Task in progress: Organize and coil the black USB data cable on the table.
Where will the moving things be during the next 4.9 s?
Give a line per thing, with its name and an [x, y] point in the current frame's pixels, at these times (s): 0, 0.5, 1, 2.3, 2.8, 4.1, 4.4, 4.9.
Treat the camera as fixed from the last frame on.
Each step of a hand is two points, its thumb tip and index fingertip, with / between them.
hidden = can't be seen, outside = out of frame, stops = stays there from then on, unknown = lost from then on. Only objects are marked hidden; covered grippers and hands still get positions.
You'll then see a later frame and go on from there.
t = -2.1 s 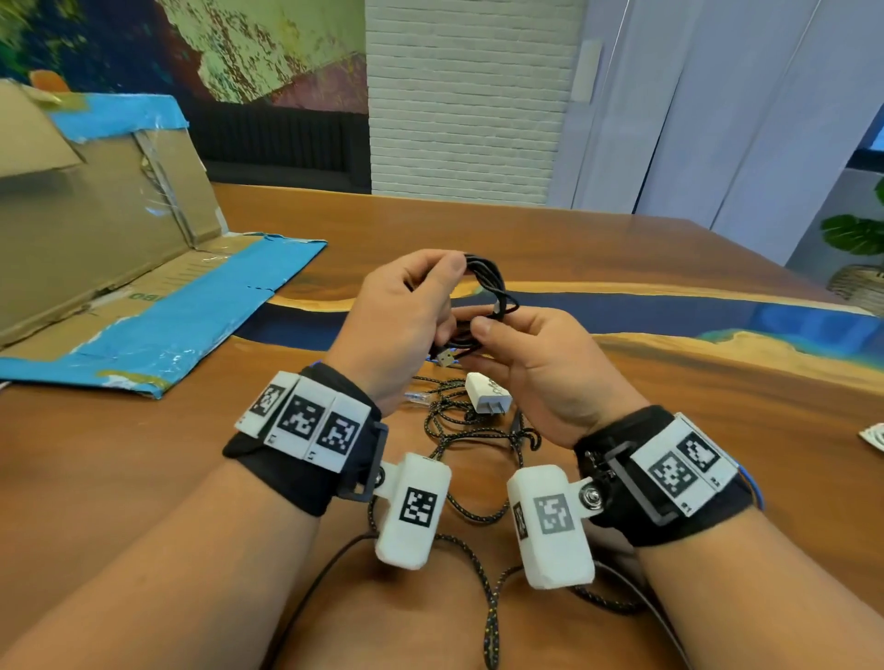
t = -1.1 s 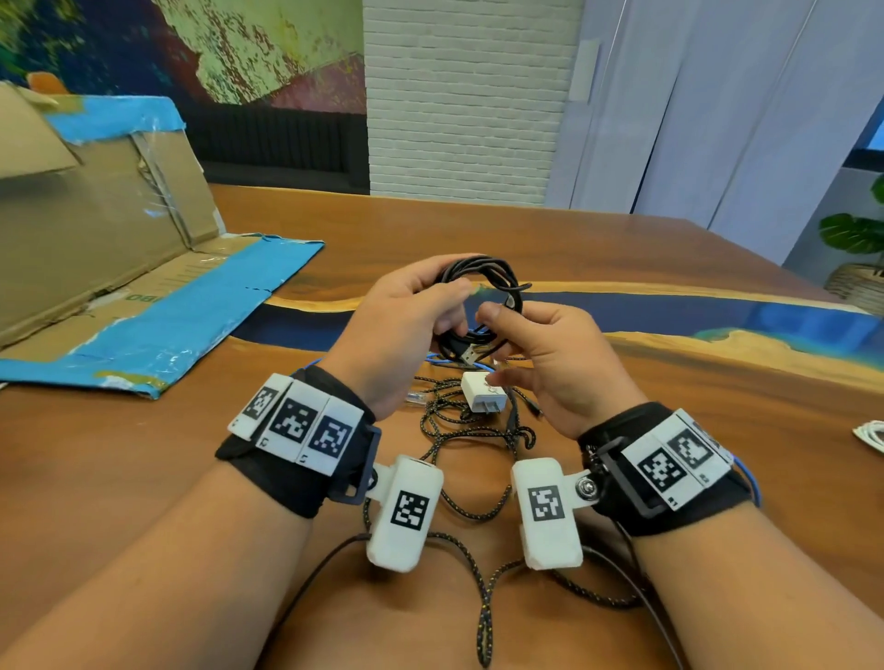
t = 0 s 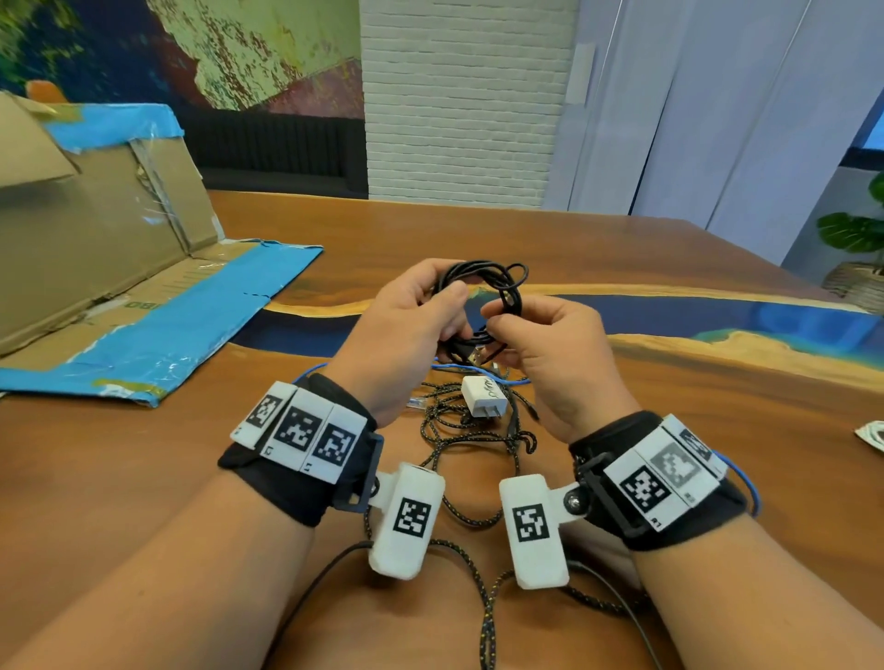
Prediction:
black USB cable: [478, 307] [461, 323] [472, 318] [459, 316] [445, 315] [464, 307] [480, 326] [488, 321]
left hand: [455, 285]/[485, 277] [449, 295]/[476, 296] [462, 293]/[487, 289] [443, 283]/[461, 288] [420, 279]/[440, 286] [445, 282]/[474, 298] [456, 268]/[494, 318] [463, 315]/[474, 273]
right hand: [490, 323]/[485, 315] [476, 343]/[466, 336] [470, 336]/[474, 336] [481, 338]/[464, 327] [500, 303]/[500, 309] [475, 324]/[460, 310] [471, 355]/[453, 354] [482, 317]/[467, 309]

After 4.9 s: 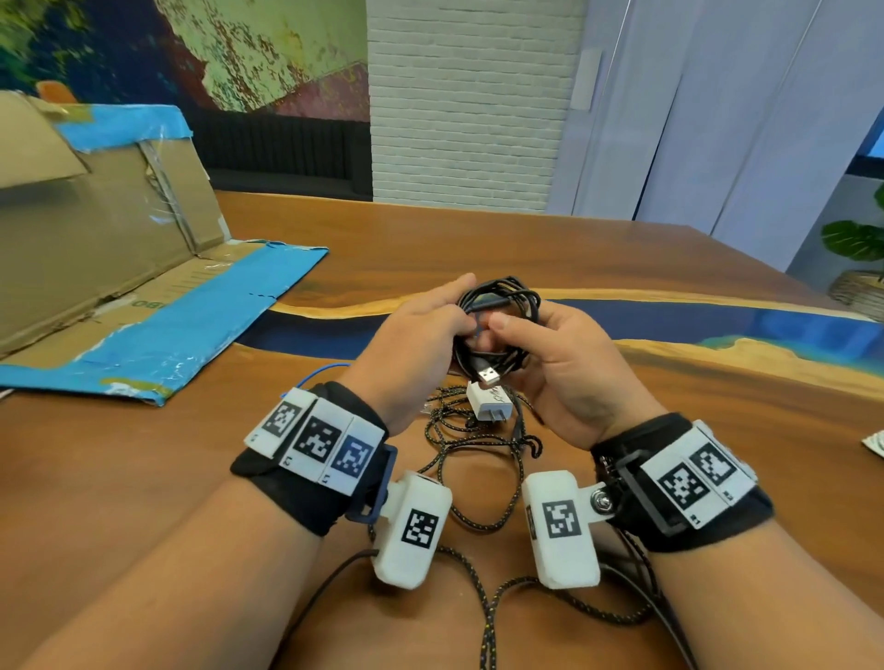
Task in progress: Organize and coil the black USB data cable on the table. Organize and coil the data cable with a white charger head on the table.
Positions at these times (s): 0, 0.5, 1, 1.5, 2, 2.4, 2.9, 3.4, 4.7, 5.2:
black USB cable: [496, 325] [493, 332] [483, 316] [485, 324] [501, 315] [528, 318] [520, 322] [481, 316] hidden hidden
left hand: [471, 318]/[482, 277] [470, 285]/[503, 276] [439, 271]/[457, 250] [452, 277]/[472, 265] [457, 296]/[485, 302] [479, 301]/[526, 315] [493, 305]/[477, 231] [451, 291]/[461, 255] unknown
right hand: [490, 321]/[475, 312] [488, 315]/[472, 325] [505, 301]/[502, 290] [499, 317]/[489, 303] [520, 279]/[505, 312] [533, 273]/[522, 300] [519, 281]/[514, 315] [507, 290]/[501, 259] unknown

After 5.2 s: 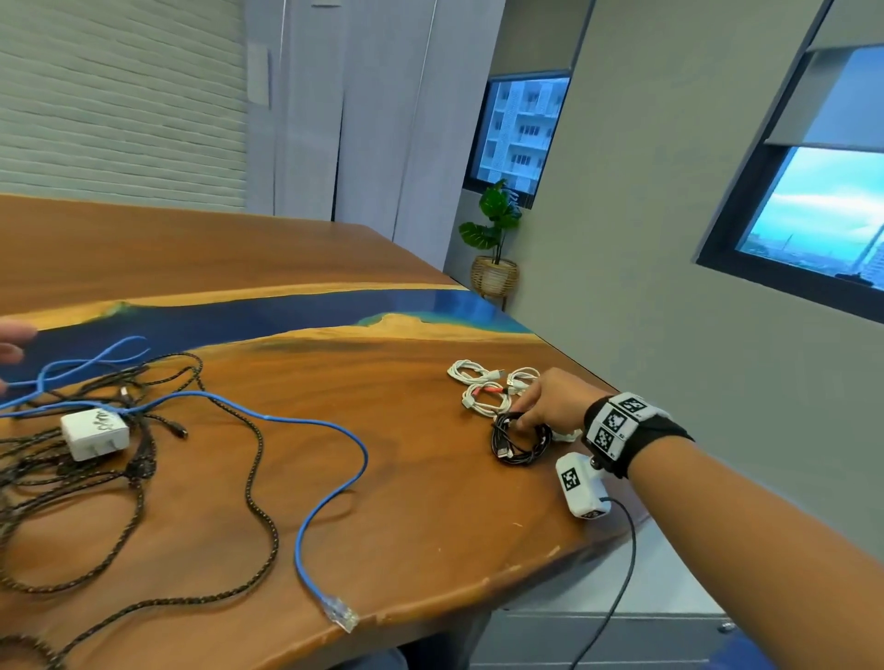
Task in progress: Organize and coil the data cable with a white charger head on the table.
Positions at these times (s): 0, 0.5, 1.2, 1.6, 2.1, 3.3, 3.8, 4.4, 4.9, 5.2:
white charger with black cable: [95, 434] [95, 434] [86, 426] [52, 366] [110, 277] outside outside outside [40, 448] outside

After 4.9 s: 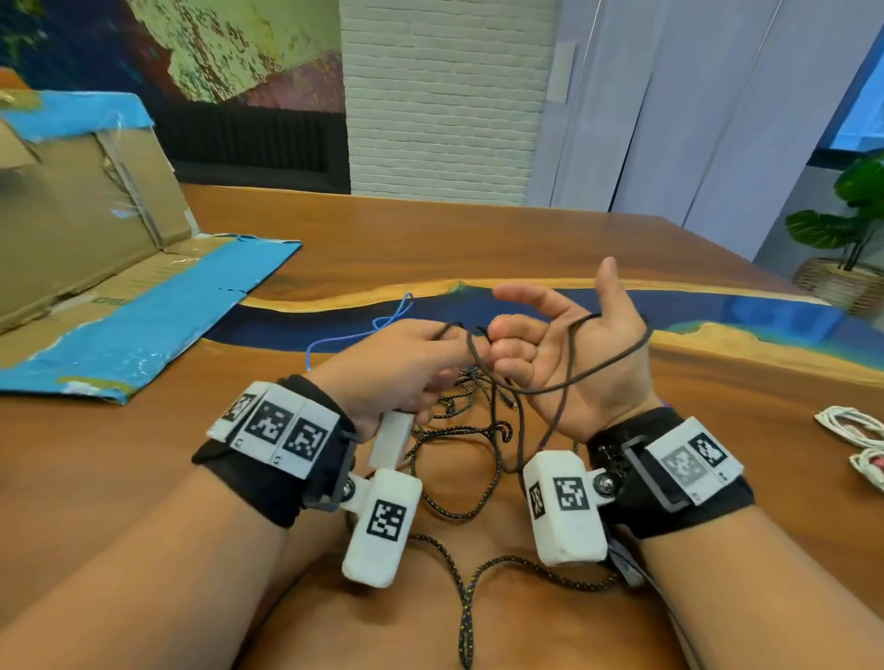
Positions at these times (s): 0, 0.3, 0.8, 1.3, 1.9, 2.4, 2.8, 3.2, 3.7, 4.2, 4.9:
white charger with black cable: [449, 394] [380, 361] [469, 409] [468, 417] [381, 346] [388, 350] [395, 387] [371, 371] [431, 426] [417, 379] [396, 415]
left hand: [491, 346]/[480, 369] [397, 254]/[406, 285] [519, 423]/[544, 380] [525, 424]/[536, 400] [421, 281]/[390, 307] [408, 278]/[402, 308] [445, 306]/[434, 330] [374, 234]/[431, 275] [469, 324]/[456, 373] [423, 256]/[426, 295] [469, 325]/[495, 371]
right hand: [602, 256]/[493, 294] [598, 279]/[573, 257] [541, 297]/[513, 266] [539, 275]/[500, 263] [658, 295]/[652, 245] [573, 287]/[617, 186] [443, 307]/[436, 299] [695, 263]/[687, 256] [502, 293]/[472, 279] [517, 297]/[509, 306] [493, 316]/[504, 332]

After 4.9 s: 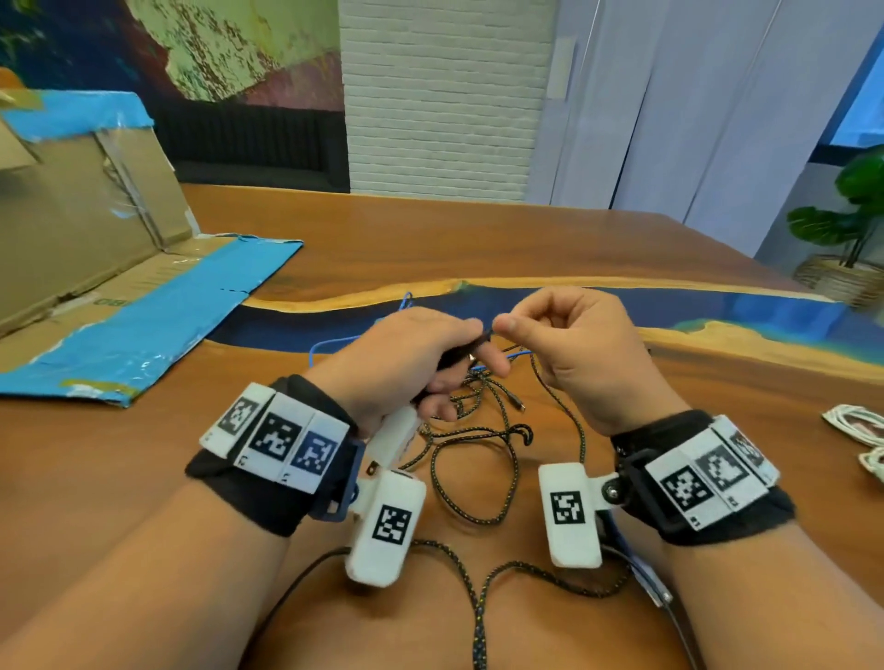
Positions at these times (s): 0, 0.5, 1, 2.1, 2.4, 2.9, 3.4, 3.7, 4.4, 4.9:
white charger with black cable: [403, 417] [408, 395] [447, 369] [424, 378] [444, 398] [440, 376] [444, 388] [448, 370] [446, 380] [437, 372]
left hand: [477, 325]/[504, 372] [444, 328]/[464, 325] [451, 295]/[471, 276] [443, 299]/[473, 313] [479, 313]/[477, 365] [454, 279]/[451, 333] [469, 299]/[470, 326] [446, 289]/[457, 319] [460, 319]/[463, 342] [439, 289]/[441, 310]
right hand: [501, 316]/[512, 333] [465, 353]/[474, 392] [463, 372]/[450, 399] [479, 333]/[469, 371] [523, 316]/[510, 308] [479, 338]/[456, 320] [468, 344]/[469, 297] [487, 333]/[505, 317] [502, 333]/[494, 331] [504, 334]/[489, 325]

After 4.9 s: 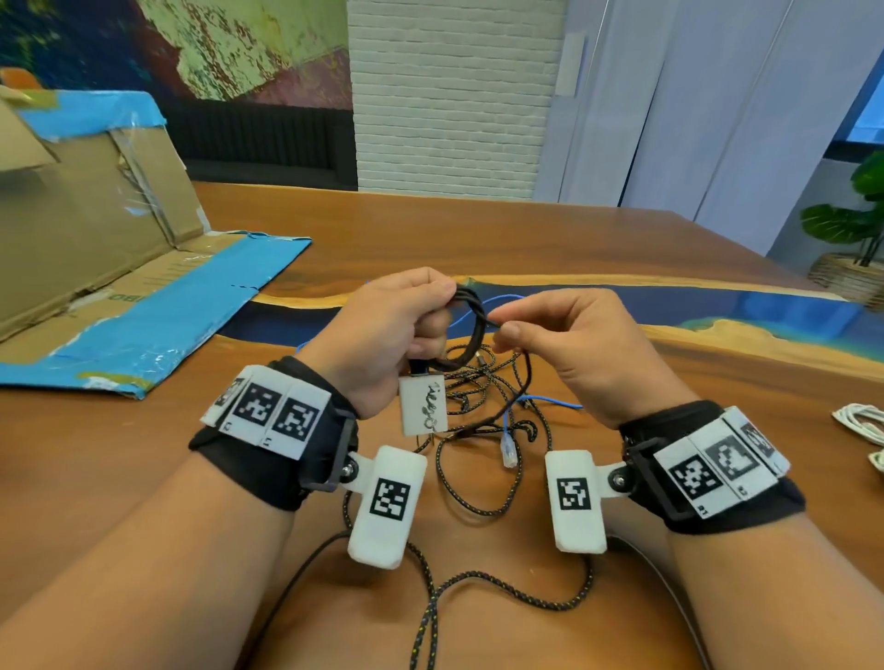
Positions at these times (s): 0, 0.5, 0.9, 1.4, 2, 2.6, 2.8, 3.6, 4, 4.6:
white charger with black cable: [442, 366] [458, 356] [455, 369] [446, 341] [445, 349] [444, 355] [443, 357] [444, 318] [442, 317] [455, 326]
left hand: [445, 285]/[447, 305] [448, 274]/[452, 295] [462, 281]/[469, 300] [447, 267]/[452, 283] [449, 276]/[457, 292] [455, 280]/[465, 293] [449, 276]/[457, 296] [424, 253]/[439, 274] stops
right hand: [509, 329]/[495, 320] [490, 323]/[469, 306] [475, 333]/[465, 306] [492, 327]/[491, 321] [470, 326]/[487, 321] [486, 321]/[478, 277] [460, 342]/[467, 284] [494, 314]/[492, 279] [483, 327]/[472, 301] [484, 328]/[462, 311]

